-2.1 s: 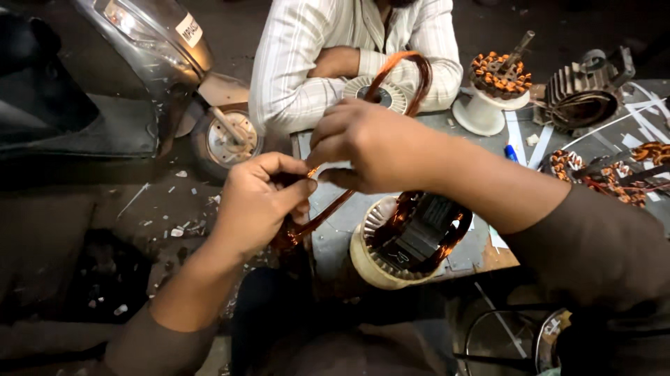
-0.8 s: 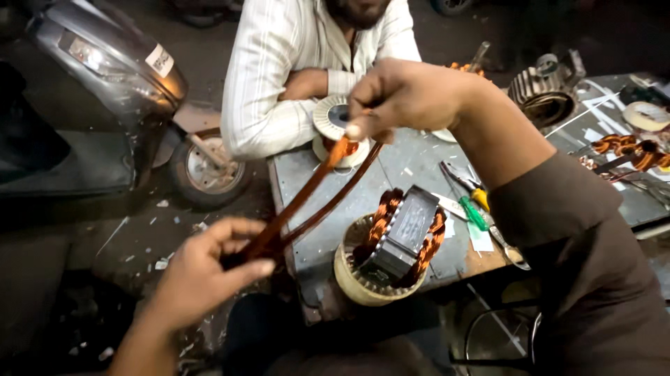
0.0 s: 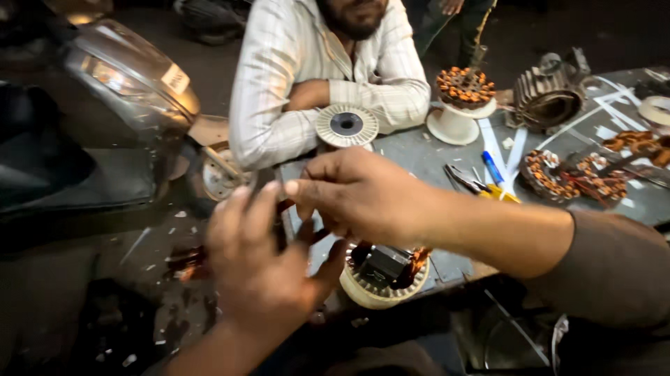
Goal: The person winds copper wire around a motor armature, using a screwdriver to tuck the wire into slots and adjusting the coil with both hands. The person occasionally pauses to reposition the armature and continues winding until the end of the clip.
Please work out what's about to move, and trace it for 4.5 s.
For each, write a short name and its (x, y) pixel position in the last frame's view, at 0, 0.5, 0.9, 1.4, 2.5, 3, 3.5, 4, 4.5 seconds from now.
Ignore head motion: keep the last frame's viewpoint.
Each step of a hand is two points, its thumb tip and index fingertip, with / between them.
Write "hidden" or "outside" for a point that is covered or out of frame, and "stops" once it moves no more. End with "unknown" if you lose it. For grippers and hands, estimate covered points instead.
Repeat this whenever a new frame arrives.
long copper wire coil: (288, 225) (247, 211) (309, 179) (452, 262) (447, 251) (457, 257) (460, 255) (462, 254) (470, 263)
motor stator with copper windings: (385, 261) (385, 261) (387, 231) (378, 234) (378, 224) (368, 240) (374, 236) (376, 235) (375, 244)
left hand: (322, 241)/(293, 228) (305, 225)/(296, 213) (335, 232)/(340, 220) (333, 232)/(344, 214) (340, 236)/(360, 204) (342, 245)/(356, 224) (347, 243)/(364, 214) (354, 244)/(370, 221) (339, 255)/(357, 239)
right hand: (299, 183)/(316, 213) (517, 186)/(498, 175) (414, 258)/(401, 237) (538, 278)/(523, 290) (384, 281)/(401, 221) (423, 274)/(430, 254) (409, 265)/(418, 251) (410, 268)/(410, 244) (418, 294)/(404, 259)

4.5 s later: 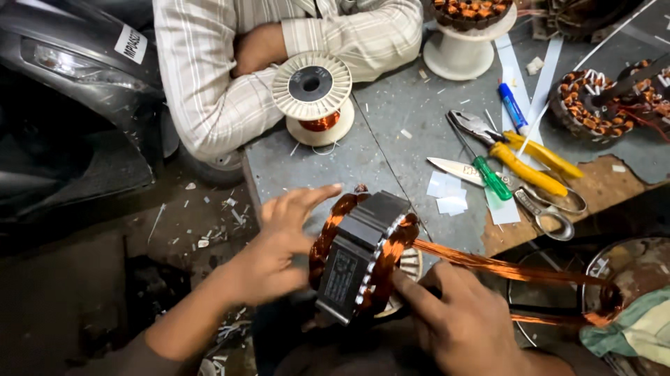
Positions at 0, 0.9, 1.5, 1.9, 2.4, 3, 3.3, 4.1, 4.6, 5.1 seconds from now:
long copper wire coil: (482, 277) (485, 267) (450, 266) (453, 270) (470, 266) (471, 268) (478, 273) (476, 264) (467, 263) (480, 255)
motor stator with copper windings: (361, 255) (377, 249) (348, 251) (350, 254) (365, 250) (358, 250) (362, 255) (369, 265) (360, 266) (360, 253)
small white insulation paper piece: (451, 204) (451, 204) (451, 204) (451, 204) (454, 243) (447, 242) (446, 219) (406, 270) hidden hidden
left hand: (316, 278)/(337, 254) (359, 280)/(347, 243) (347, 278)/(309, 224) (349, 282)/(332, 253) (365, 293)/(343, 250) (356, 288)/(342, 250) (369, 297)/(344, 247) (362, 292)/(324, 233) (361, 299)/(327, 246) (365, 289)/(350, 257)
right hand: (417, 311)/(396, 274) (431, 307)/(409, 268) (457, 329)/(474, 289) (430, 274)/(448, 214) (478, 270)/(471, 256) (456, 246)/(464, 235) (461, 245)/(459, 225) (414, 291)/(419, 281) (407, 291)/(412, 277) (413, 290)/(400, 271)

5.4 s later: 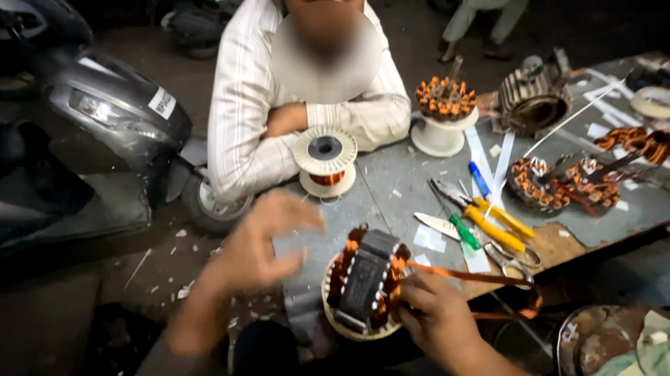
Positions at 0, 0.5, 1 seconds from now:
left hand: (308, 251)/(316, 222) outside outside

